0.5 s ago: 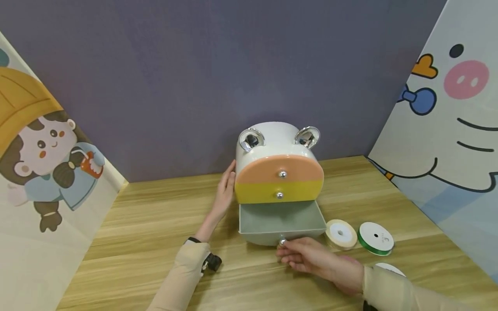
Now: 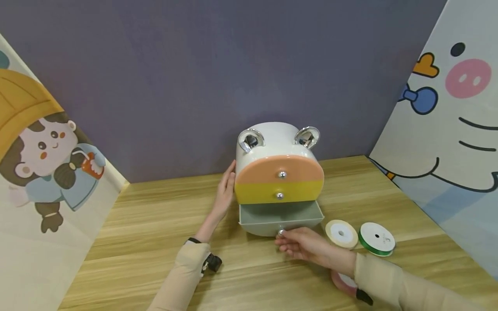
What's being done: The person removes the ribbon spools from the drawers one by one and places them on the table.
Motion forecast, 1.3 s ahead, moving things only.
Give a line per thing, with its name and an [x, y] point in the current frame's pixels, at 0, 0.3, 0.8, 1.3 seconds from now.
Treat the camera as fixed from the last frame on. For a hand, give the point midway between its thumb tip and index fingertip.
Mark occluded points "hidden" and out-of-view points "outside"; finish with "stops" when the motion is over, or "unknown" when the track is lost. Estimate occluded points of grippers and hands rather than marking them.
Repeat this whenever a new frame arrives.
gray-green drawer with silver knob: [281, 220] [279, 215] [278, 212] [276, 209]
right hand: [279, 239] [277, 230] [276, 224] [276, 220]

